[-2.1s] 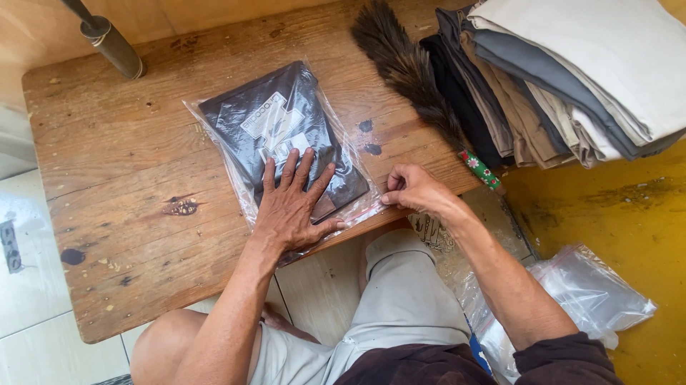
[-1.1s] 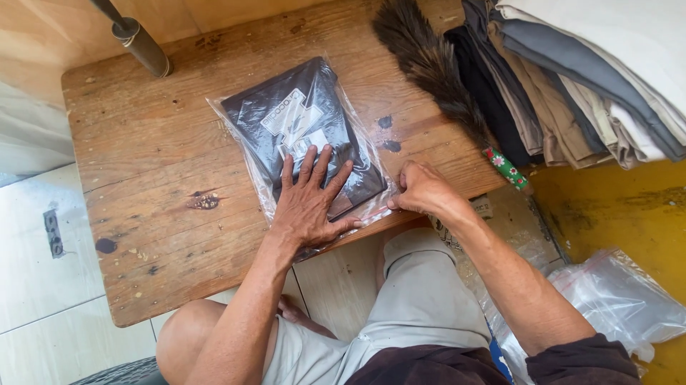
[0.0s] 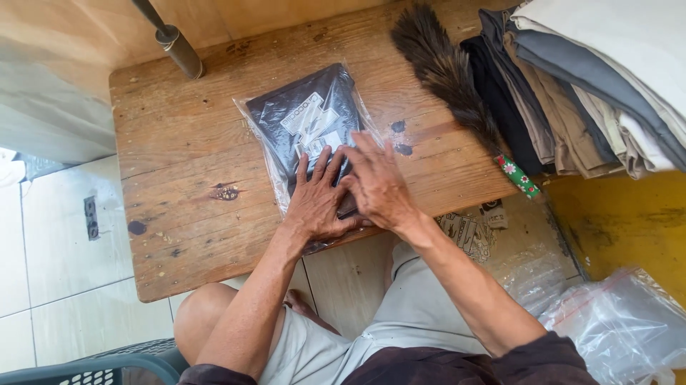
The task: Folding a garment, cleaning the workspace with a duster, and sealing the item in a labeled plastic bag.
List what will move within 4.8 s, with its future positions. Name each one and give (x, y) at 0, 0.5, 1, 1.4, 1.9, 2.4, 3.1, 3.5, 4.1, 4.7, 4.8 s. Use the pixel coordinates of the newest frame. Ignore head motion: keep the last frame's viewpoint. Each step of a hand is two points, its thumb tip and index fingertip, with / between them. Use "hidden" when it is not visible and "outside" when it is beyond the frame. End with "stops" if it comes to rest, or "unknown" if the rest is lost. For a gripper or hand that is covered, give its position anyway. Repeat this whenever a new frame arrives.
folded black trousers in a clear plastic zip bag: (315, 148) (324, 151) stops
left hand: (366, 222)/(360, 166) (344, 217)/(293, 157) (329, 239)/(248, 201) (307, 249)/(238, 205) (306, 250)/(243, 205) (302, 250)/(296, 244) (309, 273)/(312, 249) (312, 268)/(314, 249) (318, 280)/(323, 247) (310, 278)/(310, 251) (310, 278)/(312, 247)
right hand: (345, 175)/(345, 147) (323, 183)/(326, 143) (318, 190)/(324, 148) (317, 189)/(324, 148) (317, 188)/(324, 147) (320, 191)/(328, 150) (322, 190)/(329, 150) (322, 191)/(330, 150) (322, 191)/(330, 151) (324, 191)/(331, 147) (333, 181)/(341, 138)

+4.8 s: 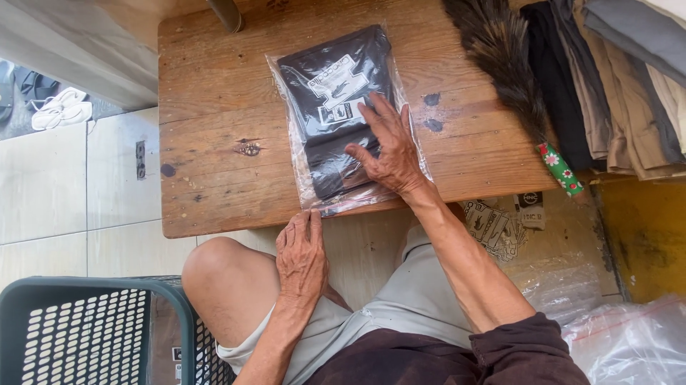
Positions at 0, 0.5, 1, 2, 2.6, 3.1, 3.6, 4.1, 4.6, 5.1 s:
left hand: (312, 242)/(317, 213) (319, 248)/(322, 208) (323, 201)/(313, 209) (323, 205)/(311, 211) (326, 205)/(315, 202) (329, 202)/(313, 202) (334, 204)/(316, 203) (334, 200)/(319, 196) (339, 198)/(318, 196) (343, 201)/(322, 197)
right hand: (344, 148)/(359, 105) (420, 185)/(455, 126) (410, 190)/(412, 178) (408, 187)/(413, 176) (404, 189)/(408, 185) (397, 185)/(407, 182) (394, 193)/(406, 188) (392, 187)/(399, 189) (384, 190)/(398, 186) (379, 194)/(388, 191)

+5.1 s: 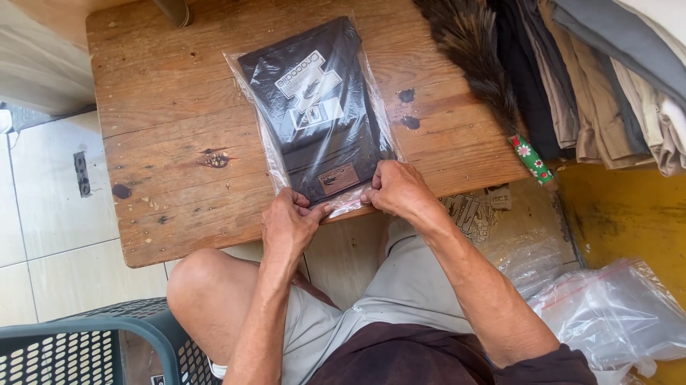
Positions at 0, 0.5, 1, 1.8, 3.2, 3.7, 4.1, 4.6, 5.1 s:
folded black trousers in a clear plastic zip bag: (312, 115) (313, 114) (315, 115) (316, 117) (324, 120) stops
left hand: (329, 209)/(307, 206) (332, 207)/(314, 201) (336, 203)/(314, 199) (346, 204)/(313, 198) (367, 235)/(364, 203) (325, 248)/(323, 215) (299, 260)/(299, 223) (289, 259)/(289, 226) (350, 240)/(356, 211)
right hand: (367, 199)/(375, 195) (366, 199)/(370, 198) (360, 198)/(368, 195) (361, 202)/(374, 193) (400, 181)/(409, 182) (399, 181)/(410, 184) (399, 180)/(410, 184) (400, 181)/(409, 185) (355, 234)/(359, 210)

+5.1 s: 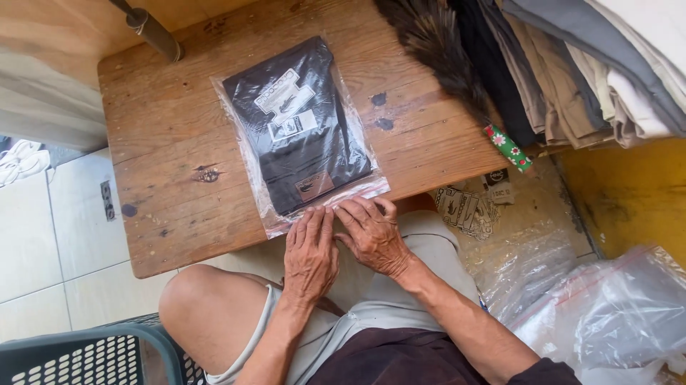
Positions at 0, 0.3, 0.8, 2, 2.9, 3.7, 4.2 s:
folded black trousers in a clear plastic zip bag: (298, 130) (295, 125) (295, 127) (298, 140) (295, 117) stops
left hand: (330, 240)/(332, 211) (328, 237)/(332, 208) (325, 237)/(330, 208) (346, 230)/(338, 211) (332, 214)/(335, 186) (336, 218)/(333, 188) (345, 216)/(337, 186)
right hand: (333, 233)/(335, 210) (336, 228)/(348, 199) (366, 210)/(379, 186) (350, 220)/(346, 214) (342, 195)/(340, 190) (385, 182)/(383, 179) (356, 194)/(361, 181)

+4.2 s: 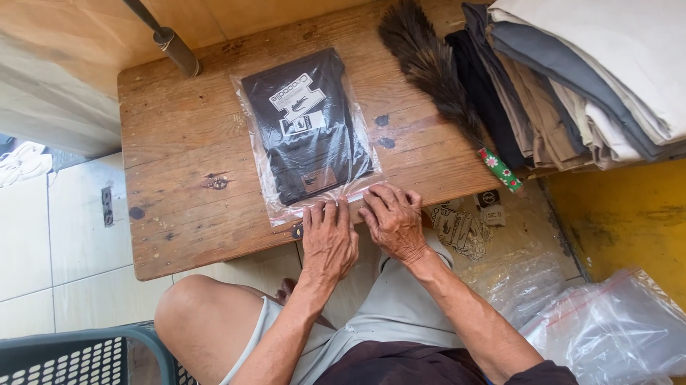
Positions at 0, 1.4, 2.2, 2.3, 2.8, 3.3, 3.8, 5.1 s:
folded black trousers in a clear plastic zip bag: (307, 133) (310, 134) (324, 163) (323, 163) (342, 194) (392, 230) (348, 244) outside
left hand: (349, 228)/(343, 199) (287, 242)/(275, 222) (309, 257)/(291, 259) (312, 258)/(300, 262) (363, 281)/(346, 268) (302, 244)/(305, 242) (270, 298)/(265, 277) outside
right hand: (361, 208)/(366, 196) (355, 223)/(362, 193) (378, 241)/(379, 242) (373, 241)/(373, 244) (367, 249)/(369, 253) (444, 269)/(445, 254) (405, 264)/(412, 230) (228, 370)/(204, 349)

